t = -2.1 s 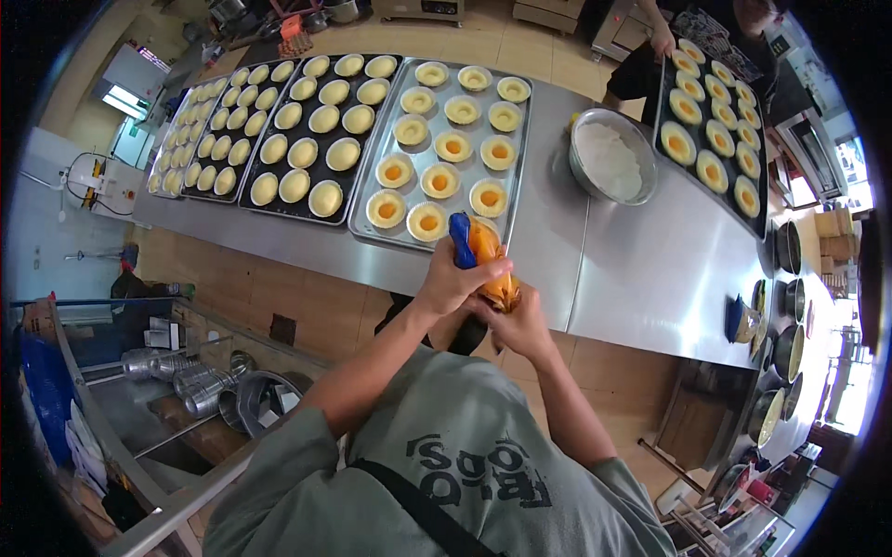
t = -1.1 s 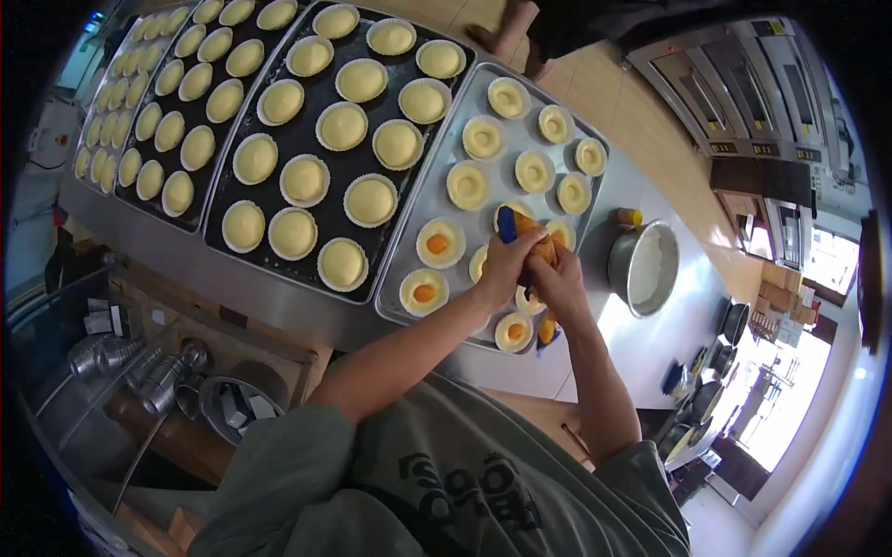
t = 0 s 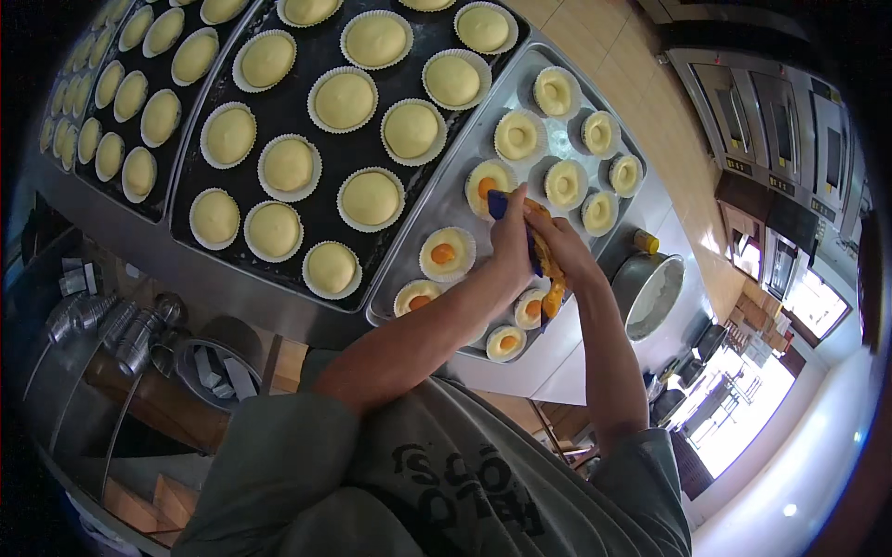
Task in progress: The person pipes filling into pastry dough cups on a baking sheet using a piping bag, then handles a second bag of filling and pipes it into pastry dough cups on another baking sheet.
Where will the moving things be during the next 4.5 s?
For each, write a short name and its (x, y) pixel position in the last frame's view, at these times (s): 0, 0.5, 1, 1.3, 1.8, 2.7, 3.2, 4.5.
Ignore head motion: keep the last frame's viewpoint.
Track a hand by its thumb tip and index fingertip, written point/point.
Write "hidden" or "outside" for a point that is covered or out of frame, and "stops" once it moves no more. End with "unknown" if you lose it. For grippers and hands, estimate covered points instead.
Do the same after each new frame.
orange filling piping bag with blue ends: (539, 253) (597, 256) (599, 247) (621, 247) (570, 190) (604, 144) (650, 176) (622, 188)
left hand: (518, 187)/(534, 201) (601, 194)/(603, 212) (589, 185)/(591, 197) (611, 175)/(611, 195) (543, 127)/(556, 142) (573, 86)/(582, 94) (639, 108)/(642, 140) (622, 126)/(636, 146)
right hand: (526, 209)/(519, 227) (600, 212)/(584, 222) (594, 198)/(579, 210) (618, 201)/(604, 213) (550, 146)/(550, 173) (583, 98)/(580, 122) (662, 138)/(636, 143) (624, 141)/(610, 157)

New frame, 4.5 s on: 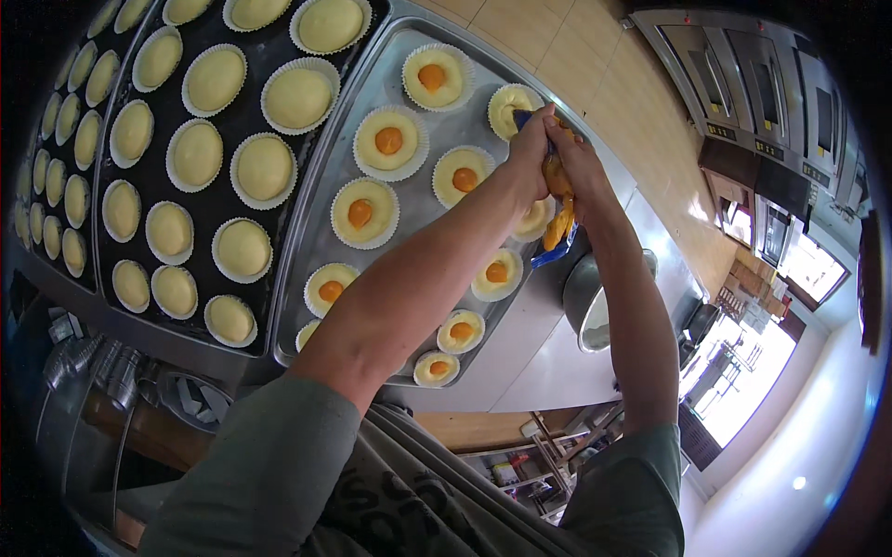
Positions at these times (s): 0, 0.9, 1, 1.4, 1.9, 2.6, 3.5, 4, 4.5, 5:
orange filling piping bag with blue ends: (556, 178) (604, 220) (599, 220) (584, 217) (577, 278) (555, 276) (520, 426) (538, 462) (547, 467) (604, 425)
left hand: (549, 99)/(572, 122) (597, 146)/(612, 169) (593, 149)/(608, 171) (579, 154)/(595, 171) (570, 196)/(587, 220) (548, 206)/(569, 226) (570, 432)/(549, 403) (555, 475)/(568, 447) (544, 485)/(558, 470) (534, 424)/(542, 410)
right hand: (549, 118)/(539, 140) (603, 165)/(586, 176) (600, 168)/(585, 180) (584, 171)/(574, 185) (581, 230)/(569, 233) (554, 229)/(549, 242) (517, 447)/(514, 414) (539, 464)/(528, 452) (526, 468)/(543, 460) (588, 432)/(603, 434)

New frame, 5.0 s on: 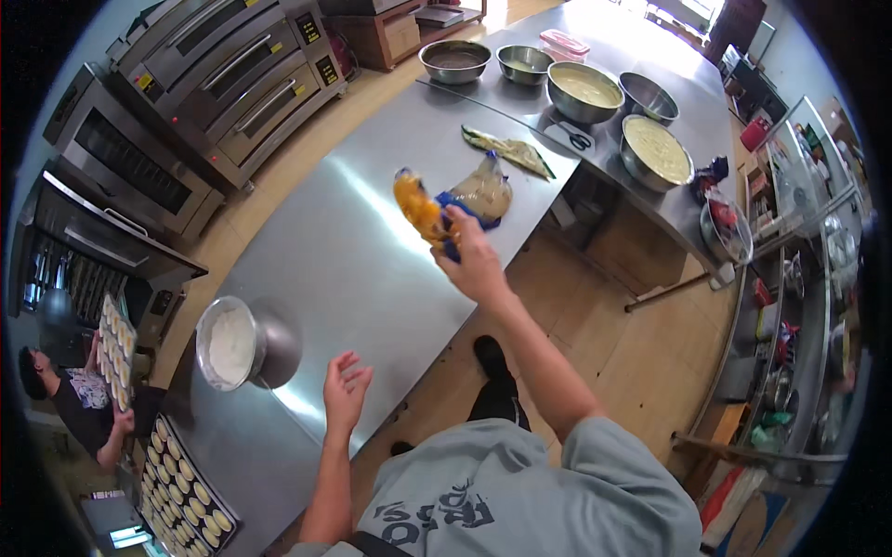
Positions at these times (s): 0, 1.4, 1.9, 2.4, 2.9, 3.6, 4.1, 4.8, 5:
pale filling Morin bag with blue ends: (482, 192) (482, 192) (482, 192) (458, 199) (455, 203) (460, 191) (403, 179) outside outside
left hand: (370, 371)/(351, 351) outside outside (308, 434)/(309, 438) (454, 155)/(424, 135) (480, 131)/(463, 136) (421, 110)/(376, 108) outside outside
right hand: (440, 254)/(454, 214) (366, 242)/(352, 215) (408, 235)/(420, 209) (461, 174)/(498, 175) (455, 178)/(490, 168) (465, 152)/(479, 144) (433, 154)/(388, 149) outside outside

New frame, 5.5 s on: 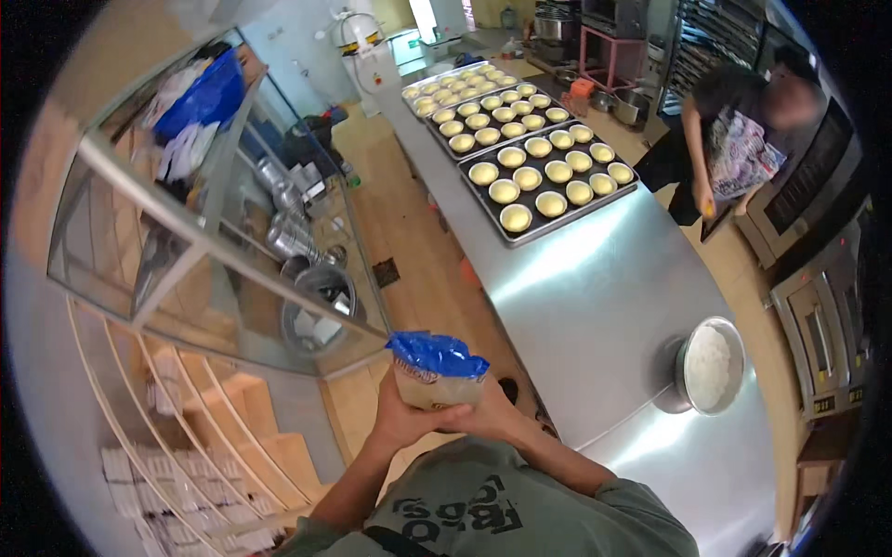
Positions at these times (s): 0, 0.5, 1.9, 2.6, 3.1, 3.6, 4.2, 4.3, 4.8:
pale filling Morin bag with blue ends: (436, 375) (457, 243) (470, 331) outside (536, 550) outside (549, 550) (550, 554) outside
left hand: (464, 411)/(434, 352) (472, 267)/(451, 225) (458, 377)/(504, 320) outside outside/(562, 555) outside/(573, 543) (483, 545)/(549, 521) (483, 549)/(526, 532) (492, 555)/(520, 549)
right hand: (430, 423)/(436, 368) (451, 318)/(456, 264) (416, 387)/(526, 360) (452, 528)/(482, 508) (479, 507)/(498, 494) (512, 529)/(562, 518) (515, 531)/(563, 519) (516, 540)/(564, 523) outside/(596, 543)

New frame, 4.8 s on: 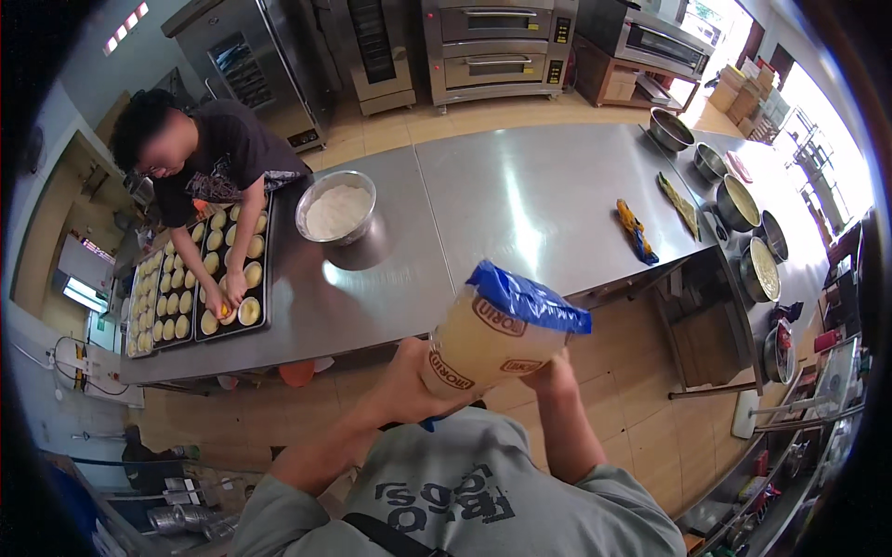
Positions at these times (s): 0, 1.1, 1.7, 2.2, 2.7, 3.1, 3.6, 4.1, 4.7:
pale filling Morin bag with blue ends: (499, 336) (424, 353) (407, 352) (347, 370) (242, 344) (247, 324) (239, 317) (244, 317) (267, 303)
left hand: (478, 393)/(480, 365) (438, 388)/(431, 342) (412, 407)/(416, 365) (360, 381)/(344, 340) (248, 354)/(238, 318) (213, 323)/(217, 302) (216, 303)/(232, 304) (226, 300)/(252, 301) (252, 298)/(272, 293)
right hand: (538, 348)/(509, 291) (542, 346)/(419, 300) (430, 368)/(429, 291) (384, 380)/(361, 327) (243, 381)/(250, 310) (269, 329)/(284, 306) (244, 312)/(256, 298) (228, 303)/(238, 303) (252, 293)/(262, 295)

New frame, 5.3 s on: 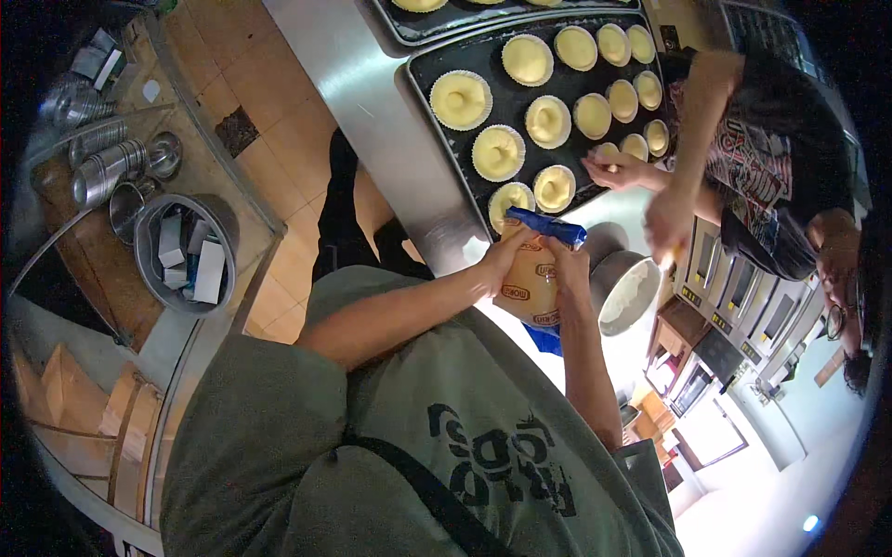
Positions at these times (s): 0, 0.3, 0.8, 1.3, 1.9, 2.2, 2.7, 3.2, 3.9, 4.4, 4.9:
pale filling Morin bag with blue ends: (537, 277) (550, 284) (570, 299) (563, 291) (524, 233) (523, 237) (525, 240) (528, 196) (507, 178) (537, 179) (572, 149)
left hand: (532, 227)/(540, 243) (547, 232)/(553, 252) (601, 285)/(584, 279) (601, 308)/(568, 284) (531, 175)/(537, 189) (530, 184)/(532, 195) (535, 184)/(534, 200) (532, 121)/(538, 136) (501, 125)/(505, 133) (526, 107)/(536, 133) (583, 77)/(581, 110)
right hand: (544, 238)/(542, 244) (558, 247)/(552, 248) (596, 286)/(584, 273) (591, 304)/(576, 271) (537, 188)/(536, 194) (536, 195)/(537, 202) (540, 200)/(539, 209) (547, 142)/(550, 142) (514, 132)/(517, 142) (543, 133)/(544, 142) (583, 91)/(583, 107)

